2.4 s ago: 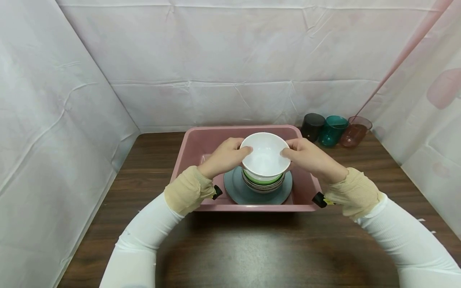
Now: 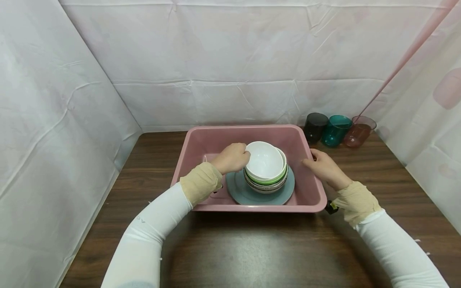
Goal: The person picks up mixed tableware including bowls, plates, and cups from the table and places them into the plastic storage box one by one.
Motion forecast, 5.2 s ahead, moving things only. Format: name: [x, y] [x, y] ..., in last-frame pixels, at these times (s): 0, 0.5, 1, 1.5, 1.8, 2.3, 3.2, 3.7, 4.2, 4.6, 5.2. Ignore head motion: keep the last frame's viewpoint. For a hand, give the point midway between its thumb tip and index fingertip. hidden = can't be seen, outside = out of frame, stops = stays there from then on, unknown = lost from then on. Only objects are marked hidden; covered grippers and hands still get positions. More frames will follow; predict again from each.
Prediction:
left hand: [246, 155] [246, 157] [246, 156] [245, 156] [247, 155] [241, 140] [185, 141] [186, 157] [183, 160] stops
right hand: [303, 156] [303, 156] [303, 156] [303, 156] [303, 156] [303, 156] [303, 156] [303, 157] [303, 156] [305, 154] [357, 130]

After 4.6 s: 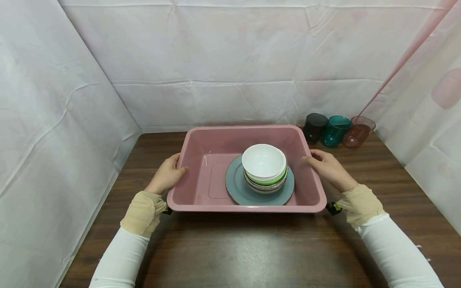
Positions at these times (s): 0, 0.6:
right hand: [305, 154] [356, 131]

